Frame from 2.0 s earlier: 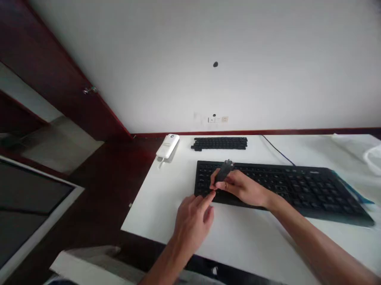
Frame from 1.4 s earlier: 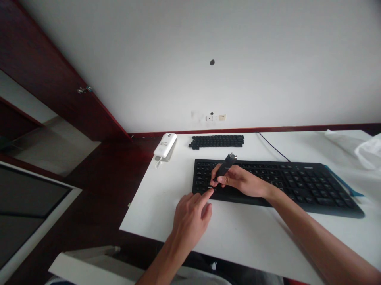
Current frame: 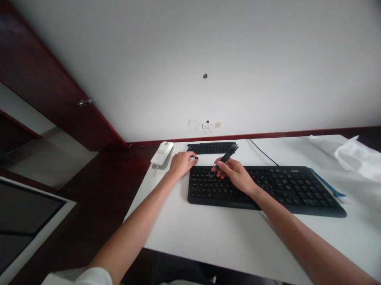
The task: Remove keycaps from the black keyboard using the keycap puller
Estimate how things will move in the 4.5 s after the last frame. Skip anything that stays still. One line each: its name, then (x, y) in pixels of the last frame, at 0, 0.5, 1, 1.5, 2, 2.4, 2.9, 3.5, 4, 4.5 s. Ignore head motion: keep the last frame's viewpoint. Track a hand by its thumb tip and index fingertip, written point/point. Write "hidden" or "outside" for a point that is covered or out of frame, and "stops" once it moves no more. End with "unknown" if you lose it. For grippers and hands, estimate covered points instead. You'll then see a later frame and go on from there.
black keycap puller: (227, 157) (226, 157) (225, 157) (225, 157) (226, 157) (220, 163) (218, 166) (215, 167) (212, 176) (217, 176)
left hand: (197, 160)/(196, 157) (198, 159)/(199, 156) (196, 158)/(197, 155) (195, 158)/(196, 152) (203, 167)/(201, 167) (213, 207)/(210, 195) (212, 206)/(210, 193) (212, 207)/(211, 195) (206, 215)/(210, 197) (207, 214)/(212, 196)
right hand: (217, 161)/(216, 164) (217, 160)/(216, 164) (217, 161)/(215, 164) (217, 161)/(215, 164) (217, 161)/(216, 164) (211, 173)/(210, 175) (211, 174)/(210, 179) (208, 178)/(208, 181) (207, 188)/(205, 189) (211, 188)/(208, 191)

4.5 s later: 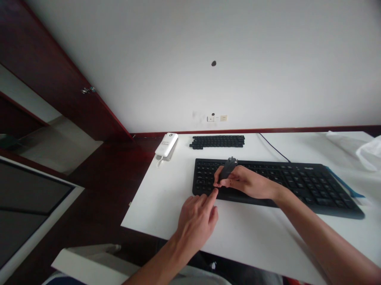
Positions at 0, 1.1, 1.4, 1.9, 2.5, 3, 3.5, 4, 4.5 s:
black keycap puller: (226, 170) (244, 147) stops
small black keycap: (213, 190) (208, 179) (205, 151) (206, 152) (206, 152) (205, 152) (207, 151) stops
left hand: (212, 207)/(218, 190) (212, 181)/(214, 177) (209, 153)/(208, 151) (207, 153)/(207, 149) (206, 153)/(208, 152) (204, 154)/(205, 149) (206, 153)/(208, 148) (206, 152)/(209, 149) (210, 154)/(209, 152)
right hand: (220, 182)/(216, 184) (233, 151)/(230, 153) stops

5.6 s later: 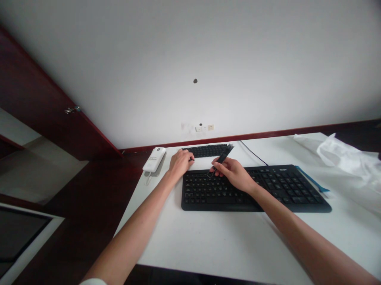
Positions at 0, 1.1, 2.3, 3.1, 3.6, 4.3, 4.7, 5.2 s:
black keycap puller: (223, 158) (223, 157) (266, 187) (252, 181) (249, 183) (270, 218) (262, 195) (253, 183)
left hand: (193, 161)/(193, 161) (196, 163)/(195, 162) (229, 204)/(229, 199) stops
right hand: (213, 163)/(213, 165) (214, 163)/(213, 165) (246, 187)/(247, 186) (235, 187)/(236, 191) (233, 188)/(234, 193) (243, 205)/(245, 204) (238, 194)/(240, 196) (235, 187)/(235, 189)

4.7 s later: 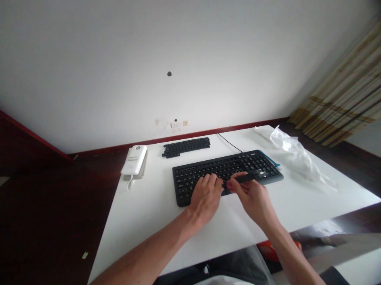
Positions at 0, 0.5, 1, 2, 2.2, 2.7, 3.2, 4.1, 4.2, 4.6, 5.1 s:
black keycap puller: (248, 177) (239, 168) (231, 162) (228, 138) stops
left hand: (222, 189)/(222, 185) (223, 189)/(221, 185) (224, 189)/(221, 186) (223, 186)/(221, 185) (225, 187)/(221, 185) (216, 189)/(218, 190) (217, 189)/(218, 188) (219, 190)/(227, 183) (219, 188)/(225, 181) (212, 193)/(219, 183) (209, 184)/(218, 180)
right hand: (230, 179)/(230, 181) (225, 174)/(225, 176) (222, 172)/(224, 177) (216, 142)/(217, 145) stops

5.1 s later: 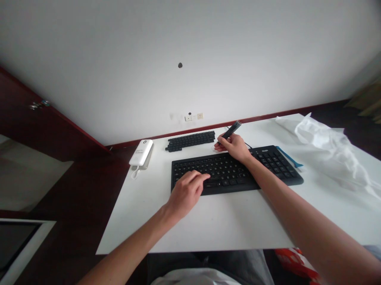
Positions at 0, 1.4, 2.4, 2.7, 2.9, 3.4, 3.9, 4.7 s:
black keycap puller: (230, 132) (220, 138) (203, 150) (198, 148) (196, 149) (194, 149) (193, 148) (241, 134)
black space bar keycap: hidden (197, 158) (193, 150) (190, 149) (189, 149) (188, 148) (188, 147) (192, 147)
left hand: (200, 180)/(210, 177) (183, 164)/(189, 159) (161, 150)/(166, 151) (162, 150)/(166, 151) (162, 150)/(166, 152) (162, 150)/(167, 152) (162, 150)/(166, 152) (176, 153)/(176, 145)
right hand: (215, 137)/(218, 140) (209, 146)/(208, 150) (202, 151)/(197, 150) (198, 150)/(193, 148) (196, 151)/(191, 150) (195, 149)/(190, 149) (193, 148)/(189, 149) (234, 133)/(232, 133)

